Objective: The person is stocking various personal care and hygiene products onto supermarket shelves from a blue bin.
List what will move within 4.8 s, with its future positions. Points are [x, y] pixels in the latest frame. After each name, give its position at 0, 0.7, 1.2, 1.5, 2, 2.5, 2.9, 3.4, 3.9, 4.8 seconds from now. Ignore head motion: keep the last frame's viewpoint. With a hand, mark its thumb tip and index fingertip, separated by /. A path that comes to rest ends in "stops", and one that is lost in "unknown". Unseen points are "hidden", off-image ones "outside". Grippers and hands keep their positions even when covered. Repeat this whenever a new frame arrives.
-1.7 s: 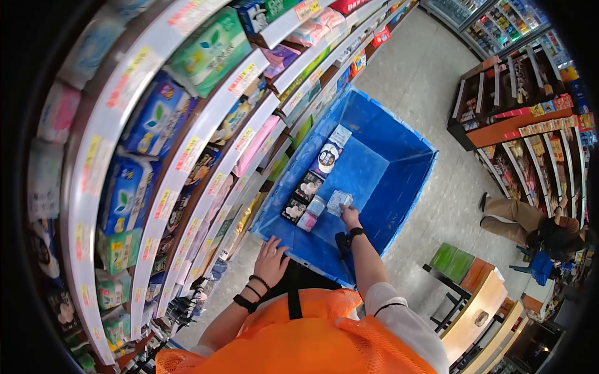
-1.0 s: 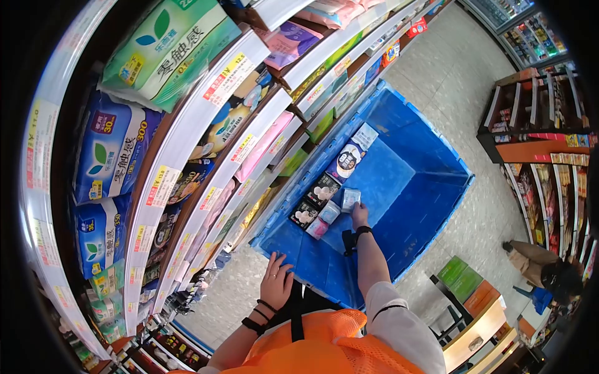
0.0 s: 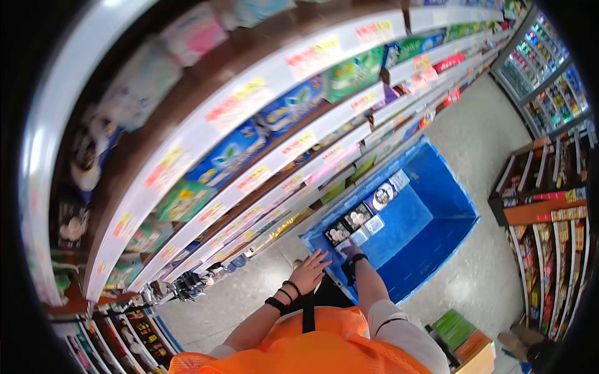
small pale blue ABC liner pack: [373, 225] [373, 225] [373, 225] [373, 225] [373, 225] [373, 225] [377, 216] [379, 201] [365, 180] outside
left hand: [322, 272]/[328, 260] [200, 295]/[198, 289] [166, 308]/[165, 305] [244, 307]/[244, 299] [313, 283]/[317, 270] [345, 265]/[346, 255] [347, 268]/[350, 259] [361, 239]/[353, 205] [347, 214]/[338, 171] [312, 21]/outside
right hand: [340, 252]/[340, 245] [345, 278]/[349, 275] [323, 267]/[333, 262] [320, 265]/[330, 249] [327, 262]/[333, 248] [373, 218]/[388, 224] [372, 212]/[391, 216] [389, 206]/[385, 200] [384, 189]/[373, 174] outside

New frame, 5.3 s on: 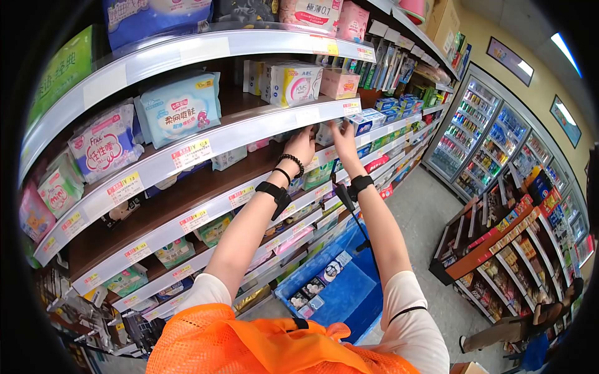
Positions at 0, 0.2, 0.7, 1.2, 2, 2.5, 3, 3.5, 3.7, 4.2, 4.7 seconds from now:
small blue ABC liner pack: [316, 303] [316, 303] [316, 303] [316, 303] [317, 301] [324, 265] [311, 233] [308, 135] stops
left hand: [312, 140]/[311, 125] [311, 141]/[313, 129] [331, 161]/[339, 148] [316, 306]/[319, 299] [319, 307]/[318, 303] [316, 267]/[306, 254] [309, 243]/[303, 221] [301, 154]/[291, 127] [300, 140]/[286, 120] [301, 143]/[294, 123] [309, 154]/[309, 140]
right hand: [330, 121]/[341, 120] [317, 134]/[341, 121] [341, 164]/[357, 158] [321, 297]/[329, 298] [313, 302]/[325, 295] [332, 257]/[324, 261] [324, 226]/[316, 222] [300, 152]/[323, 134] [299, 136]/[321, 126] [302, 141]/[323, 130] [330, 207]/[336, 199]

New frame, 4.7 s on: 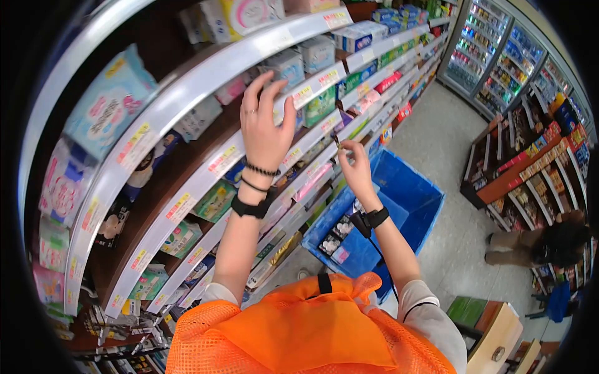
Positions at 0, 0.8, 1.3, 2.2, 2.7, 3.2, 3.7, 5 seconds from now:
small pink ABC liner pack: [340, 255] [341, 255] [340, 259] [330, 205] [251, 105] stops
left hand: [289, 99]/[283, 82] [344, 252]/[344, 246] [345, 251]/[347, 247] [331, 225]/[315, 198] [244, 134]/[220, 102] [241, 122]/[228, 95] [250, 113]/[237, 86] [344, 254]/[346, 249]
right hand: [339, 151]/[345, 140] [343, 259]/[352, 252] [337, 257]/[347, 251] [334, 213]/[335, 193] [243, 133]/[269, 94] [239, 117]/[269, 87] [267, 116]/[289, 91] [347, 232]/[354, 232]

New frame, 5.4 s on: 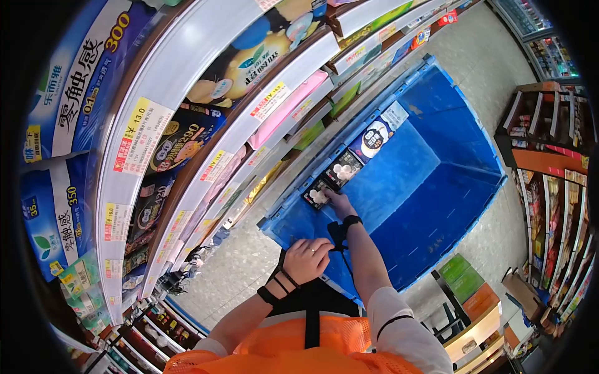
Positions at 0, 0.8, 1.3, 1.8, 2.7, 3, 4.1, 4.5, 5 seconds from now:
black cotton 240 pad pack: [319, 194] [320, 235] outside outside outside [137, 347] [320, 190] stops
left hand: [326, 252]/[331, 247] [279, 276]/[236, 251] unknown
right hand: [324, 189]/[324, 192] [344, 241]/[334, 227] unknown

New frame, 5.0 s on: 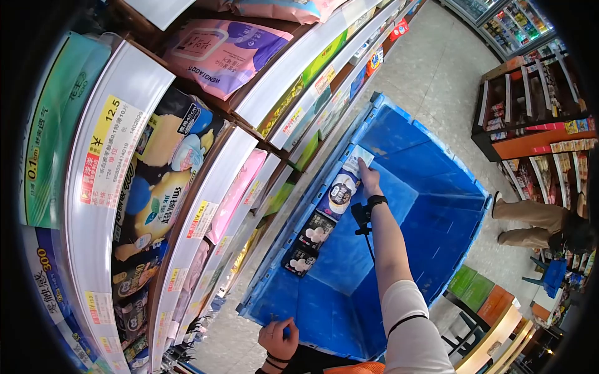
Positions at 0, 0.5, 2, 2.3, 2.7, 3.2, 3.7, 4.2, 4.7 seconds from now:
white and pale blue ABC pad pack: [358, 160] [351, 209] hidden hidden hidden hidden hidden hidden hidden
navy 420 overnight pad pack: [341, 194] [341, 194] [341, 194] [341, 194] [341, 194] [341, 194] [341, 194] [339, 193] [317, 254]
right hand: [358, 158]/[359, 168] [359, 220]/[354, 216] unknown

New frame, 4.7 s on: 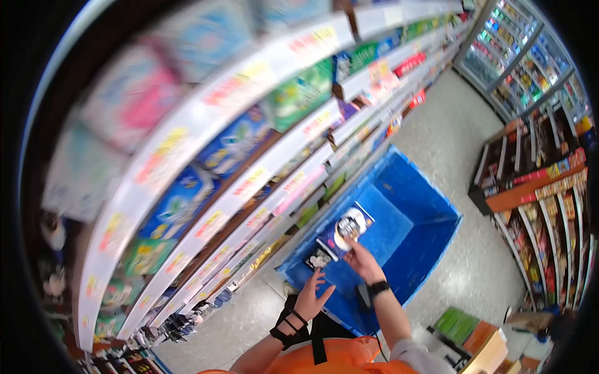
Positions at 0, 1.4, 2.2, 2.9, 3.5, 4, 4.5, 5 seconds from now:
black cotton 280 pad pack: [336, 236] [336, 236] [336, 236] [336, 236] [338, 241] [344, 244] [347, 266] [203, 305]
navy 420 overnight pad pack: [347, 229] [77, 295] [57, 271] stops
left hand: [332, 288]/[321, 270] [73, 322]/[56, 308] [131, 339]/[106, 339] [339, 271]/[331, 263] [330, 265]/[333, 265] [329, 281]/[334, 279] [322, 313]/[305, 285] outside/[146, 359]
right hand: [347, 239]/[343, 239] [85, 302]/[70, 267] [172, 316]/[161, 296] [334, 264]/[338, 260] [337, 239]/[336, 245] [340, 247]/[337, 249] [340, 299]/[335, 292] [199, 366]/[192, 351]

